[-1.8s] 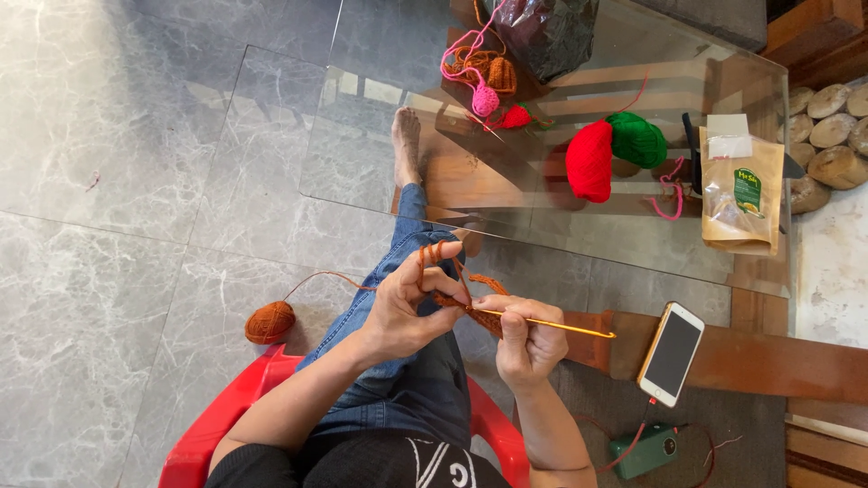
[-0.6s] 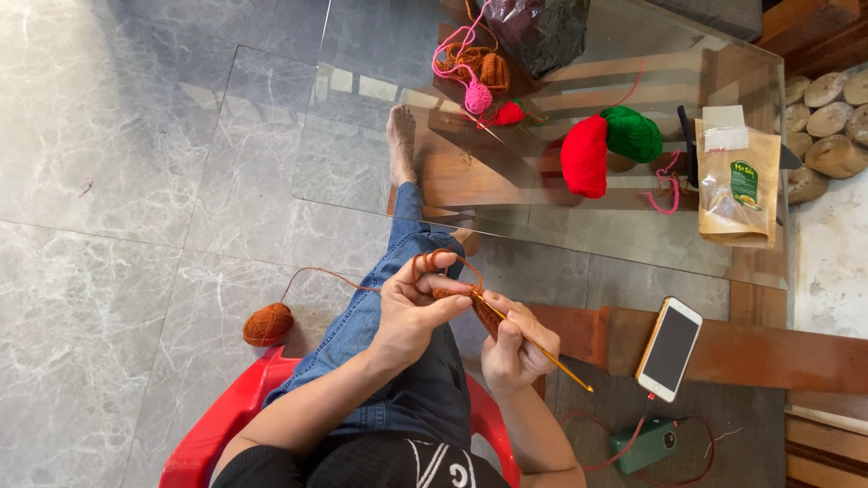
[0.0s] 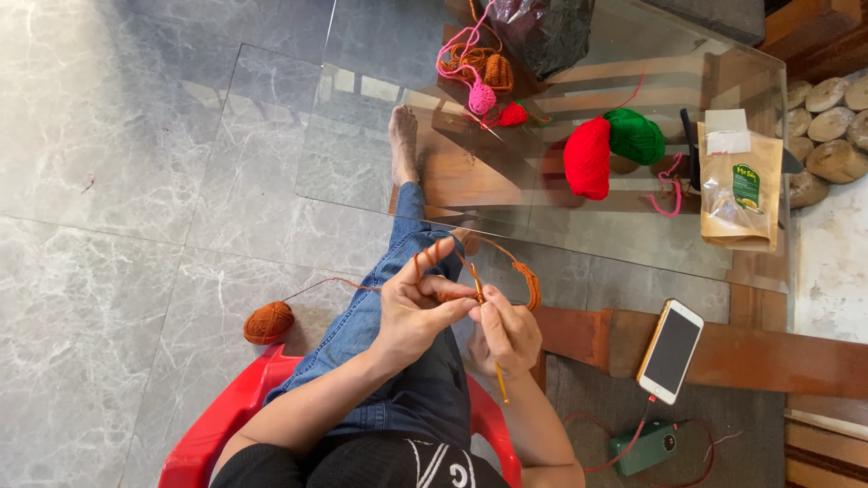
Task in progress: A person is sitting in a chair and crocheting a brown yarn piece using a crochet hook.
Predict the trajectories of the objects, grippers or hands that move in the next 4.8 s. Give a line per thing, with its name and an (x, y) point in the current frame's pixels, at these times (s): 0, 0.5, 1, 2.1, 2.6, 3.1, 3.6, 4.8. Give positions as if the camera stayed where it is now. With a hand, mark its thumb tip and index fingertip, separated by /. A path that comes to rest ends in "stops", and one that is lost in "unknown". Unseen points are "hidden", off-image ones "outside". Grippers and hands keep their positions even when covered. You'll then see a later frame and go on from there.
gold crochet hook: (490, 333) (525, 355) (524, 317) (534, 336) (555, 327) (521, 296) (629, 309) (571, 462)
brown crocheted yarn piece: (472, 298) (480, 311) (472, 312) (462, 299) (460, 318) (482, 307) (574, 343) outside
left hand: (478, 302)/(452, 240) (467, 310)/(452, 237) (474, 319)/(463, 256) (471, 297)/(460, 242) (467, 314)/(473, 270) (481, 304)/(462, 269) (360, 359)/(337, 362) (449, 417)/(398, 410)
right hand: (474, 308)/(477, 307) (504, 342)/(504, 331) (502, 306)/(502, 306) (524, 334)/(512, 318) (552, 328)/(537, 324) (516, 292)/(499, 296) (639, 306)/(621, 314) (570, 477)/(547, 469)

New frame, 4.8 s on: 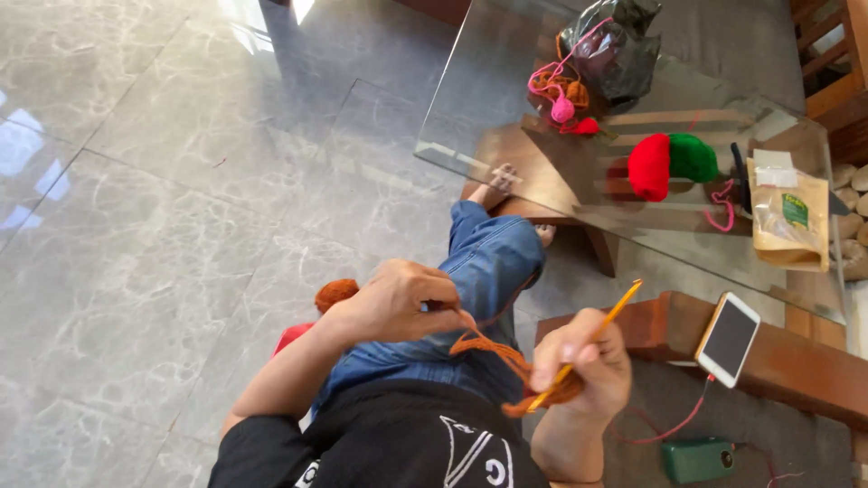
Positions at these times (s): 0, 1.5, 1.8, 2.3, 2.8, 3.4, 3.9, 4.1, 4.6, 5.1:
gold crochet hook: (586, 344) (504, 375) (521, 405) (521, 438) (495, 467) (458, 454) (518, 420) (515, 408) (526, 376) (498, 442)
brown crocheted yarn piece: (542, 388) (454, 392) (458, 420) (457, 433) (447, 412) (429, 371) (458, 406) (458, 406) (473, 404) (449, 415)
left hand: (475, 322)/(430, 317) (442, 408)/(426, 305) (436, 421)/(431, 337) (436, 419)/(434, 359) (428, 386)/(419, 358) (429, 369)/(420, 332) (434, 408)/(404, 302) (438, 405)/(372, 309) (388, 393)/(364, 410) (439, 414)/(416, 311)
right hand: (586, 354)/(564, 356) (516, 379)/(498, 371) (528, 409)/(509, 397) (508, 436)/(493, 422) (468, 451)/(470, 430) (442, 439)/(451, 425) (506, 406)/(502, 397) (505, 400)/(498, 390) (534, 379)/(515, 373) (476, 425)/(474, 416)

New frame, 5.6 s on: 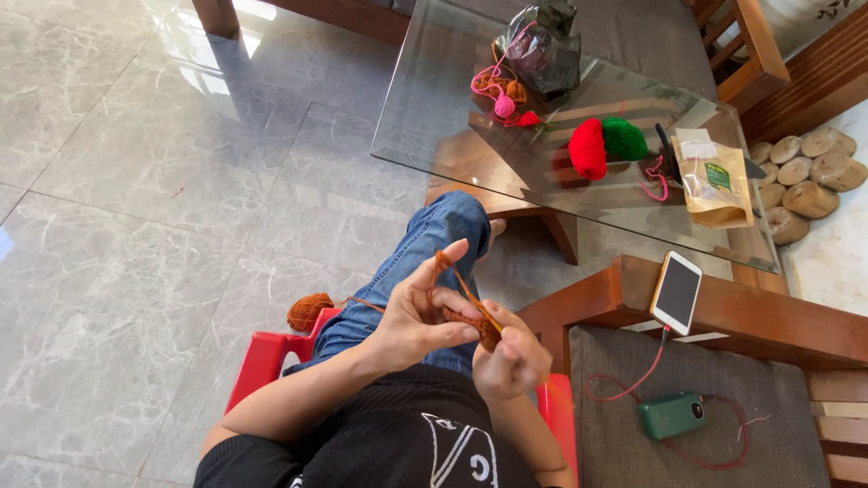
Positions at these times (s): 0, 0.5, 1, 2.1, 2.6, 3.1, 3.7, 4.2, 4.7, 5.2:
gold crochet hook: (494, 323) (552, 318) (544, 336) (511, 359) (540, 321) (514, 337) (525, 342) (538, 354) (543, 308) (555, 324)
brown crocheted yarn piece: (479, 328) (494, 331) (483, 330) (461, 315) (481, 330) (473, 323) (468, 328) (455, 312) (438, 341) (447, 337)
left hand: (478, 337)/(460, 241) (474, 329)/(471, 257) (468, 326)/(471, 268) (467, 334)/(465, 255) (463, 324)/(468, 273) (473, 321)/(472, 273) (471, 324)/(465, 269) (475, 334)/(476, 290) (458, 330)/(466, 303) (466, 319)/(460, 284)
right hand: (509, 344)/(507, 333) (552, 320)/(532, 318) (513, 329)/(506, 323) (488, 352)/(491, 335) (527, 313)/(517, 318) (497, 322)/(494, 319) (509, 336)/(500, 323) (512, 340)/(505, 328) (528, 309)/(514, 308) (539, 318)/(526, 317)

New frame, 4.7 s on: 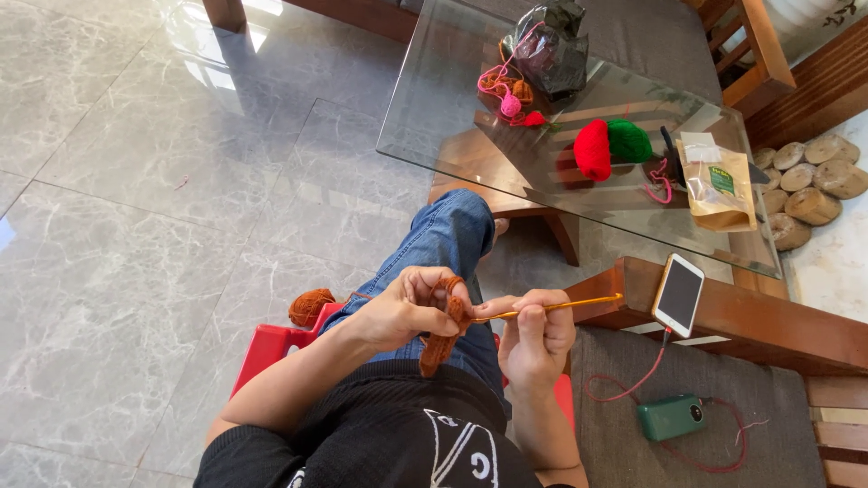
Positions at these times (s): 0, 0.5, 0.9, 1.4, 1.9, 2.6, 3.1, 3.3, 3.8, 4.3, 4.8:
gold crochet hook: (548, 308) (560, 324) (563, 318) (559, 332) (508, 304) (492, 317) (492, 314) (491, 308) (583, 334) (544, 334) (540, 338)
brown crocheted yarn piece: (442, 339) (452, 336) (446, 338) (465, 315) (455, 300) (454, 310) (448, 317) (451, 315) (467, 310) stops
left hand: (462, 328)/(471, 302) (471, 318)/(466, 283) (462, 326)/(474, 285) (477, 307)/(476, 284) (464, 289)/(462, 270) (465, 297)/(467, 270) (472, 299)/(471, 288) (471, 302)/(470, 290) (472, 292)/(472, 276) (473, 295)/(474, 277) (474, 301)/(475, 281)
right hand: (533, 309)/(519, 308) (544, 318)/(531, 316) (549, 317)/(535, 315) (538, 322)/(530, 321) (492, 291)/(484, 282) (487, 293)/(477, 287) (483, 296)/(474, 296) (485, 292)/(477, 288) (585, 340)/(530, 310) (526, 326)/(500, 304) (519, 326)/(496, 305)

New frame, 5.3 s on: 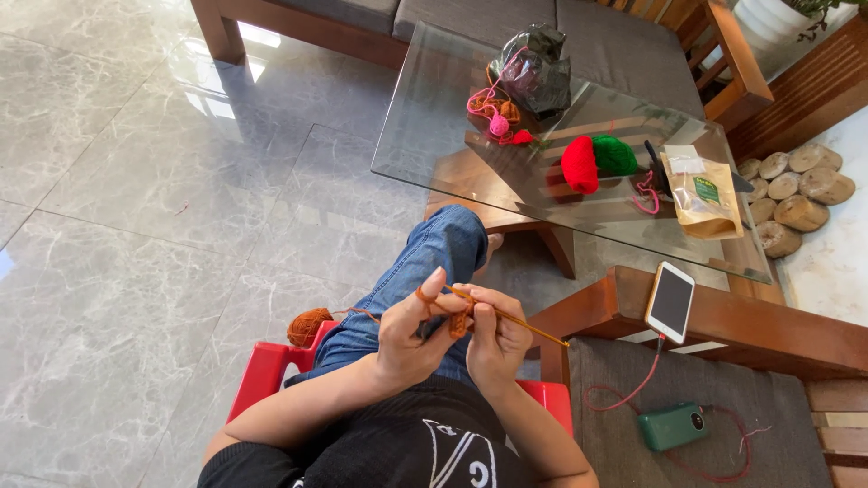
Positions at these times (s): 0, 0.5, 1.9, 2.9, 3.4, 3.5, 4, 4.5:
gold crochet hook: (509, 316) (504, 337) (525, 308) (487, 370) (532, 359) (537, 357) (512, 330) (504, 350)
brown crocheted yarn piece: (460, 314) (464, 310) (479, 329) (462, 315) (470, 331) stops
left hand: (468, 318)/(441, 269) (466, 320)/(434, 235) (466, 334)/(455, 255) (460, 312)/(448, 264) (459, 332)/(458, 266) (459, 330)/(459, 271) (463, 339)/(457, 291) (460, 326)/(459, 273)
right hand: (478, 305)/(468, 296) (477, 315)/(476, 306) (512, 306)/(500, 309) (463, 332)/(461, 324) (501, 341)/(496, 338) (502, 336)/(499, 334) (483, 321)/(481, 319) (484, 334)/(481, 335)

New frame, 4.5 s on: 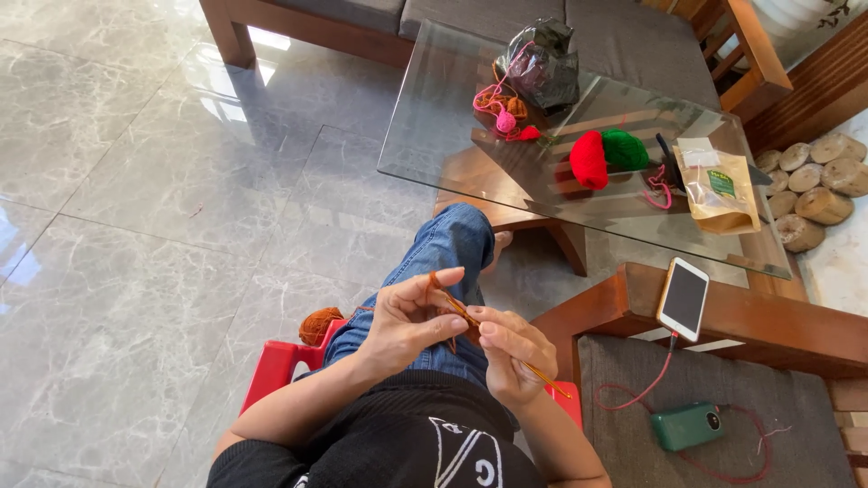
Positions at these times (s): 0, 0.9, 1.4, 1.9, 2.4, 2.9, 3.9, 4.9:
gold crochet hook: (507, 347) (526, 355) (533, 362) (537, 375) (535, 372) (541, 327) (544, 309) (493, 377)
brown crocheted yarn piece: (471, 328) (466, 339) (457, 342) (463, 344) (450, 347) (450, 349) (502, 333) (478, 324)
left hand: (463, 323)/(462, 270) (460, 321)/(462, 288) (457, 322)/(451, 313) (461, 326)/(449, 239) (453, 326)/(459, 260) (456, 332)/(462, 287) (421, 293)/(422, 233) (463, 323)/(424, 237)
right hand: (487, 331)/(483, 332) (506, 342)/(501, 337) (513, 350)/(511, 342) (518, 357)/(513, 354) (511, 357)/(509, 353) (532, 326)/(519, 325) (537, 304)/(521, 313) (484, 350)/(479, 343)

